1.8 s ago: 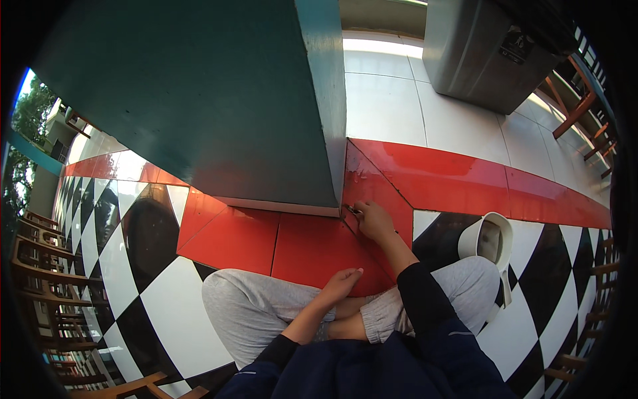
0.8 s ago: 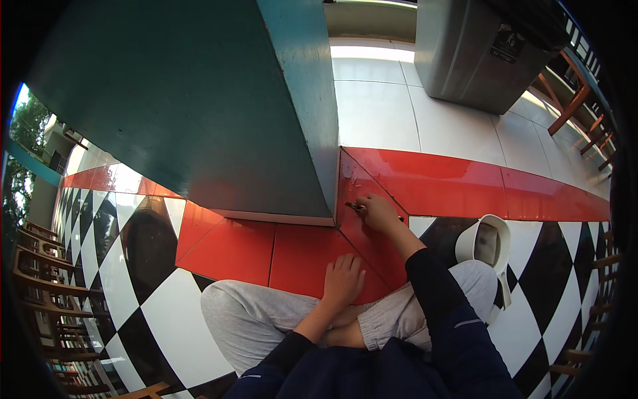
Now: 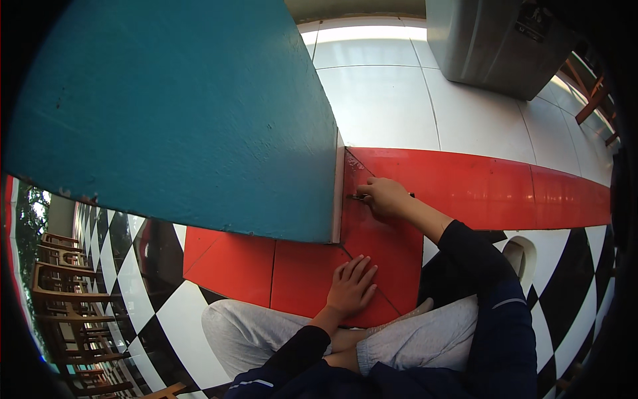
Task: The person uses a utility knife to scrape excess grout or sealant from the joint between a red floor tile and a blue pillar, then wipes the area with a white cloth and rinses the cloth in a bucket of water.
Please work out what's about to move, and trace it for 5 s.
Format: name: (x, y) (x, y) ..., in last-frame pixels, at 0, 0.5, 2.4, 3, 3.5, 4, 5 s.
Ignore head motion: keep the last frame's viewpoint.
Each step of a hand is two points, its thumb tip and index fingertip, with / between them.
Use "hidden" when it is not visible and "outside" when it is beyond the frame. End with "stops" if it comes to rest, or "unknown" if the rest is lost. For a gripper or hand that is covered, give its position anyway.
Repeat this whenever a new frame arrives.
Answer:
utility knife: (365, 198) (364, 195) (369, 164) (372, 162) (363, 183) (366, 195) (367, 214)
right hand: (368, 199)/(360, 196) (361, 200)/(355, 194) (358, 164)/(349, 154) (360, 158)/(355, 151) (362, 184)/(357, 179) (362, 198)/(353, 192) (365, 219)/(352, 214)

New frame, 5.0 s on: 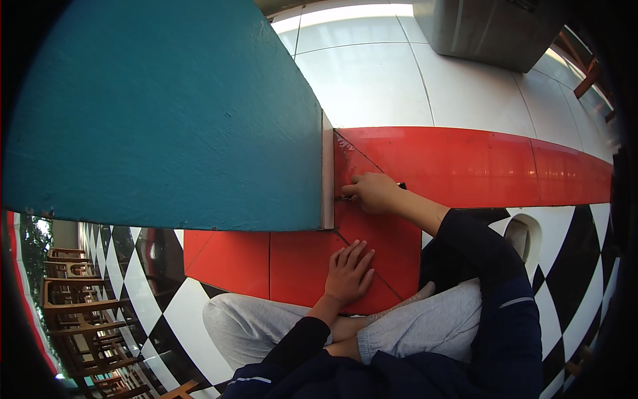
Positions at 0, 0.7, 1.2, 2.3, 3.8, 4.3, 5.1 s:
utility knife: (359, 196) (365, 183) (366, 190) (365, 184) (442, 252) stops
folded white cloth: hidden hidden hidden hidden (504, 228) (520, 227) (519, 243)
right hand: (358, 201)/(345, 197) (358, 187)/(346, 181) (357, 197)/(348, 192) (362, 184)/(349, 178) (494, 225)/(509, 212) (516, 223)/(516, 194) (516, 213)/(510, 206)

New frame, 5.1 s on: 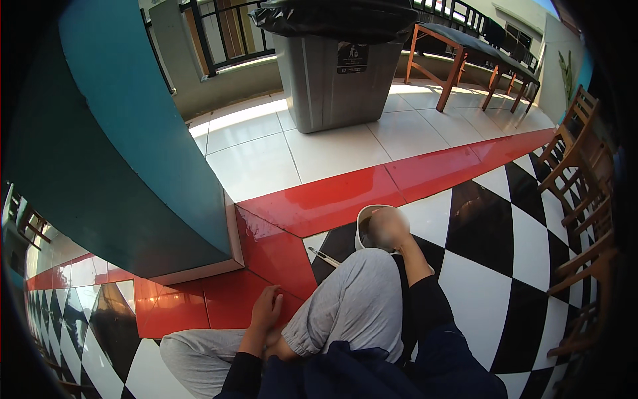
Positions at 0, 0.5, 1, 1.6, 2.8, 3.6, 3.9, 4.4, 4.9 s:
folded white cloth: (379, 225) (377, 214) (375, 216) (347, 190) (265, 270) (259, 247) (254, 235) (249, 209) (244, 205)
left hand: (281, 296)/(280, 286) (280, 296)/(279, 287) (279, 296)/(278, 288) (287, 292)/(286, 286) (244, 286)/(249, 284) (253, 288)/(258, 286) (268, 291)/(274, 291) (282, 297)/(285, 298) (282, 297)/(284, 297)
right hand: (378, 213)/(373, 212) (377, 205)/(375, 221) (375, 210)/(374, 221) (348, 183)/(352, 177) (262, 288)/(259, 267) (256, 263)/(254, 246) (249, 249)/(248, 234) (243, 219)/(243, 207) (241, 208)/(242, 205)

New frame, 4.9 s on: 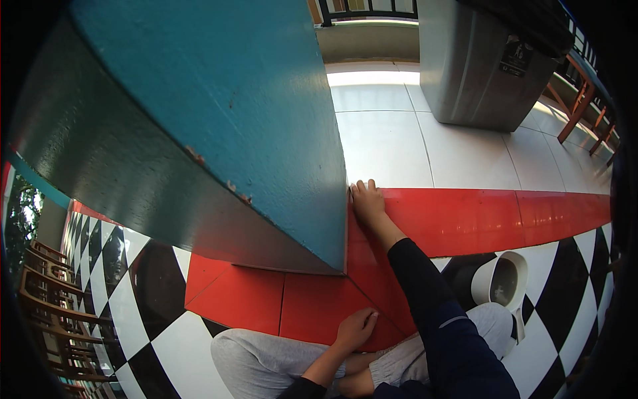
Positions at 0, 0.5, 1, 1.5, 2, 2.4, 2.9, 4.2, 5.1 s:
folded white cloth: (357, 189) (372, 170) (380, 165) (374, 158) (386, 189) (428, 204) (509, 267) (484, 268) (502, 261)
left hand: (376, 315)/(376, 313) (379, 314)/(379, 312) (378, 314)/(378, 313) (377, 314)/(377, 313) (379, 314)/(379, 312) (378, 311)/(378, 309) (397, 310)/(403, 310) (482, 342)/(493, 337) (483, 342)/(493, 337)
right hand: (354, 192)/(354, 187) (380, 159)/(368, 156) (377, 160)/(376, 156) (376, 163)/(372, 151) (381, 194)/(380, 192) (424, 202)/(416, 195) (508, 266)/(502, 254) (486, 270)/(485, 262) (492, 264)/(501, 259)

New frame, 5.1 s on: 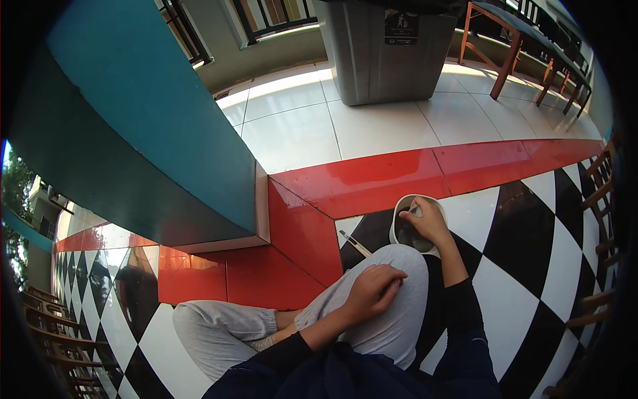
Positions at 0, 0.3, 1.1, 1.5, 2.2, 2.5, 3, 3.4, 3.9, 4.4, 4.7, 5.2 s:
folded white cloth: (414, 209) (408, 211) (407, 200) (407, 195) (301, 243) (291, 210) (284, 185) (298, 237) (291, 243) (292, 246) (292, 232) (293, 237)
left hand: (395, 283)/(404, 276) (394, 284)/(403, 275) (398, 283)/(405, 276) (391, 283)/(399, 273) (309, 297)/(314, 291) (312, 300)/(316, 297) (314, 300)/(318, 298) (313, 295)/(317, 294) (311, 294)/(315, 293) stops
right hand: (402, 213)/(415, 209) (401, 207)/(408, 216) (407, 205)/(409, 216) (399, 183)/(402, 191) (290, 261)/(294, 236) (283, 226)/(285, 206) (276, 202)/(276, 185) (295, 257)/(288, 238) (289, 260)/(282, 243) (288, 260)/(283, 243) (288, 248)/(285, 232) (289, 252)/(285, 234)

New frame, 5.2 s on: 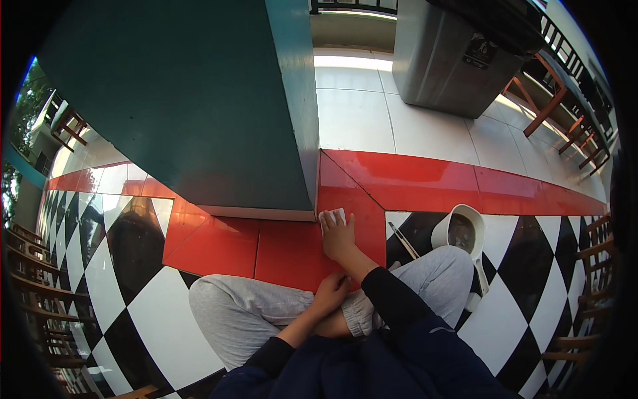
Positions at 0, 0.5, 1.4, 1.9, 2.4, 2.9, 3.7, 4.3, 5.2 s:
folded white cloth: (332, 218) (331, 211) (329, 212) (329, 183) (329, 158) (358, 186) (343, 167) (375, 196) (334, 157)

